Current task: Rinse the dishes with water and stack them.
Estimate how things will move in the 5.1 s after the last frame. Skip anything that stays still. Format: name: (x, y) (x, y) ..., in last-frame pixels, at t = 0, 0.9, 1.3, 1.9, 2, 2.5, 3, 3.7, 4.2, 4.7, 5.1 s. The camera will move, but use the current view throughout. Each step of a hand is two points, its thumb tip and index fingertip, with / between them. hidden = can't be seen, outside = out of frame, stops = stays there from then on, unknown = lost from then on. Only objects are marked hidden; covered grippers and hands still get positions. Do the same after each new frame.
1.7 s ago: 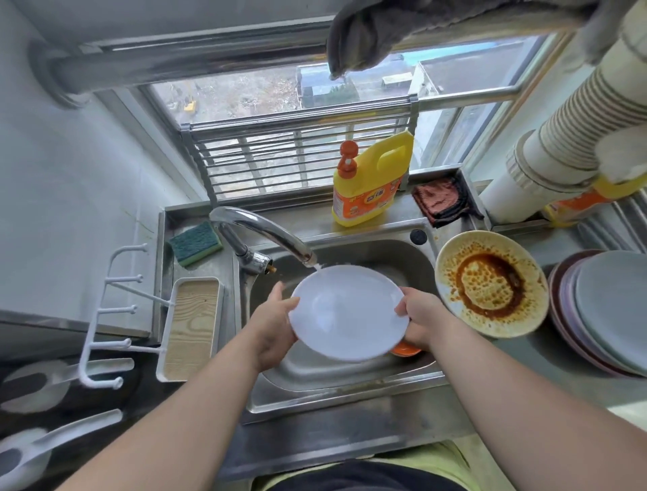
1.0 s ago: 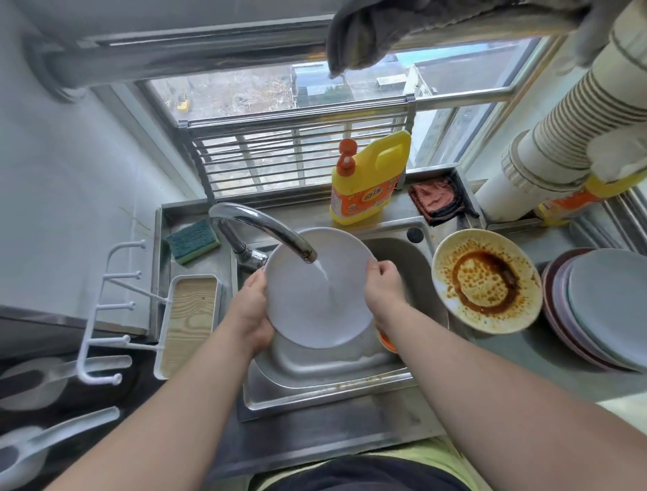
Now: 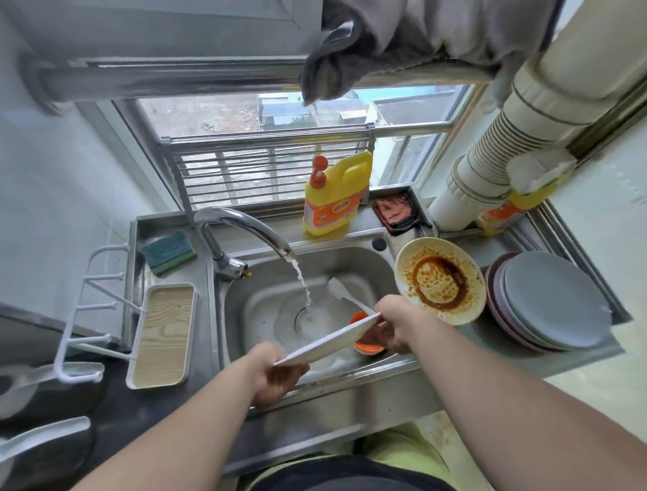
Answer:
white plate: (329, 340) (493, 291) (548, 300) (538, 297) stops
white plate with sauce stains: (440, 280) (440, 280) (440, 280) (452, 281) (444, 281) (440, 279) (331, 308) (278, 313) (307, 310) (319, 292) (340, 283)
left hand: (284, 365)/(299, 371) (455, 282)/(460, 291) (520, 280)/(503, 274) (412, 288)/(401, 281) (401, 293)/(389, 295) (394, 294)/(400, 301) (279, 300)/(285, 311) (225, 315)/(229, 326) (249, 320)/(254, 330) (261, 302)/(270, 312) (285, 299)/(294, 305)
right hand: (383, 319)/(368, 326) (569, 267)/(560, 281) (621, 285)/(613, 297) (515, 259)/(504, 257) (488, 263)/(481, 259) (479, 239)/(477, 249) (381, 278)/(373, 293) (326, 280)/(329, 301) (350, 271)/(355, 292) (367, 259)/(372, 280) (386, 247)/(387, 264)

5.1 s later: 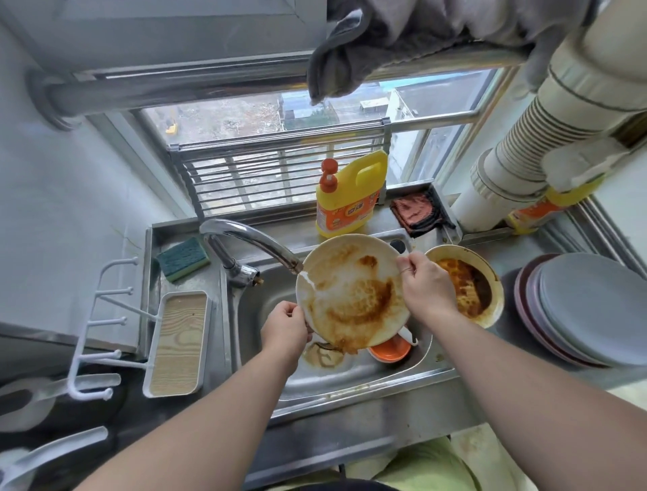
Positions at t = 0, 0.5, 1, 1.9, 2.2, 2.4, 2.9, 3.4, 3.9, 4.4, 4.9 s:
white plate with sauce stains: (354, 292) (365, 293) (369, 293) (332, 314) (328, 319) (327, 317) (320, 322) (311, 324) (306, 329) (287, 336) (279, 327)
left hand: (297, 308)/(306, 314) (306, 308)/(316, 311) (310, 307)/(317, 304) (276, 324)/(284, 324) (271, 325)/(279, 326) (271, 327)/(279, 330) (263, 335)/(269, 335) (254, 333)/(260, 334) (252, 334)/(257, 335) (230, 347)/(238, 349) (223, 354)/(231, 354)
right hand: (403, 254)/(404, 272) (417, 263)/(419, 282) (424, 266)/(425, 287) (383, 281)/(384, 300) (377, 287)/(378, 305) (373, 285)/(377, 304) (364, 286)/(369, 306) (355, 289)/(360, 308) (349, 296)/(349, 315) (329, 291)/(326, 313) (313, 274)/(320, 297)

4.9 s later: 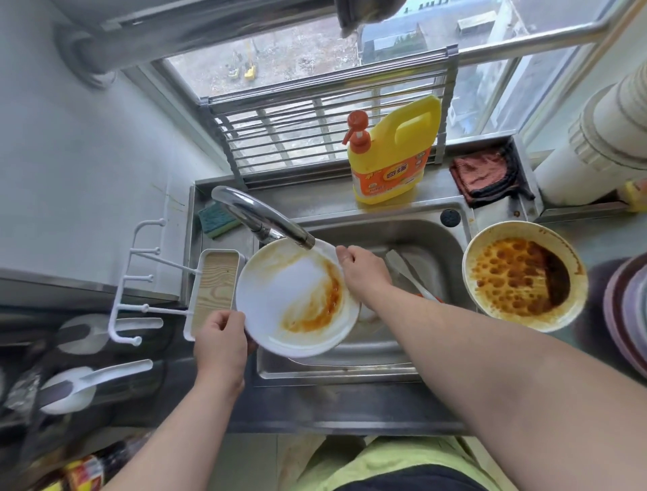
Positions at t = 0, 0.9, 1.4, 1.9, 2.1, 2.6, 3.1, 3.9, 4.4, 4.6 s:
white plate with sauce stains: (298, 298) (339, 285) (368, 300) (374, 303) (375, 300) (330, 301) (338, 303) (369, 289) (319, 291) (310, 282)
left hand: (240, 318)/(246, 319) (284, 308)/(289, 309) (307, 297)/(314, 306) (314, 306)/(317, 308) (312, 303)/(313, 304) (270, 281)/(268, 285) (278, 300)/(278, 304) (310, 281)/(316, 287) (268, 280)/(272, 285) (260, 274)/(262, 279)
right hand: (342, 245)/(347, 269) (383, 231)/(385, 258) (422, 252)/(422, 273) (443, 286)/(436, 287) (451, 291)/(438, 295) (386, 303)/(383, 300) (401, 274)/(397, 278) (430, 267)/(431, 281) (377, 267)/(378, 281) (367, 256)/(369, 271)

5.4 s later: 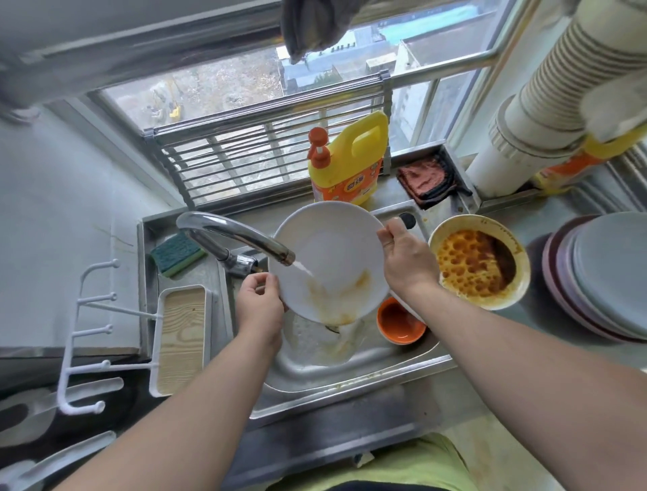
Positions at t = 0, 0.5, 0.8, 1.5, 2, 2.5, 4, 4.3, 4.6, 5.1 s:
white plate with sauce stains: (332, 263) (343, 260) (307, 260) (291, 268) (323, 252) (278, 277) (358, 279) (332, 265) (292, 292) (326, 302)
left hand: (271, 275)/(276, 279) (282, 270)/(287, 274) (243, 265)/(248, 269) (230, 278)/(234, 281) (263, 265)/(266, 266) (215, 272)/(218, 274) (302, 297)/(309, 283) (275, 262)/(278, 265) (235, 266)/(240, 265) (264, 309)/(278, 304)
right hand: (383, 227)/(390, 239) (400, 228)/(405, 241) (364, 233)/(370, 247) (347, 236)/(354, 252) (379, 221)/(383, 235) (334, 249)/(338, 267) (414, 248)/(412, 267) (392, 250)/(392, 268) (345, 289)/(340, 299) (391, 297)/(376, 295)

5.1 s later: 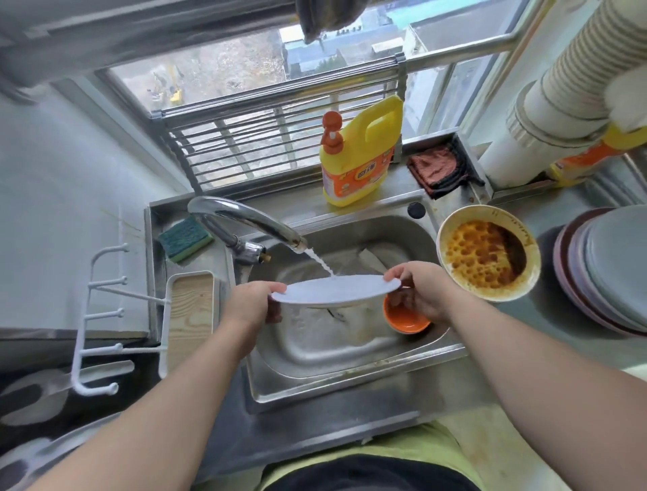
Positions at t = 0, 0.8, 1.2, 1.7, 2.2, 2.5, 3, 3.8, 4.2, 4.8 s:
white plate with sauce stains: (336, 291) (371, 286) (333, 301) (313, 296) (337, 302) (333, 298) (308, 314) (292, 306) (286, 286) (279, 271)
left hand: (274, 296)/(287, 291) (316, 296)/(326, 294) (298, 323)/(302, 322) (295, 332)/(302, 324) (299, 330)/(313, 322) (283, 324)/(293, 318) (253, 312)/(263, 314) (233, 304)/(261, 302) (239, 290)/(254, 284) (214, 280)/(242, 275)
right hand: (401, 286)/(386, 284) (428, 261)/(427, 281) (377, 259)/(368, 273) (322, 247)/(337, 267) (373, 274)/(383, 292) (385, 268)/(387, 289) (361, 287)/(352, 297) (339, 264)/(335, 287) (321, 234)/(324, 261) (329, 228)/(328, 243)

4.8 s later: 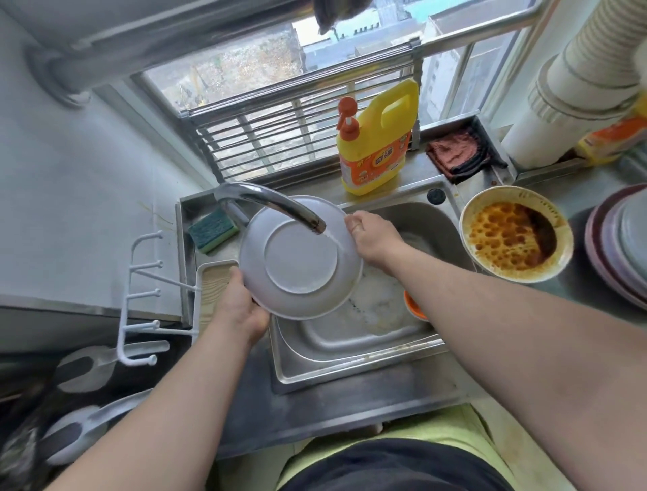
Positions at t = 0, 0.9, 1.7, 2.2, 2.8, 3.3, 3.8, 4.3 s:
white plate with sauce stains: (300, 257) (360, 235) (353, 266) (336, 284) (322, 294) (369, 249) (379, 240) (355, 294)
left hand: (239, 266)/(265, 262) (298, 231)/(313, 231) (311, 279)/(319, 279) (281, 277)/(305, 281) (259, 268)/(283, 277) (318, 252)/(324, 238) (316, 227)/(335, 228) (311, 313)/(302, 279)
right hand: (347, 215)/(347, 230) (419, 214)/(408, 224) (400, 265)/(391, 263) (379, 245)/(372, 256) (362, 266)/(353, 263) (403, 209)/(404, 200) (430, 213)/(430, 207) (396, 265)/(388, 272)

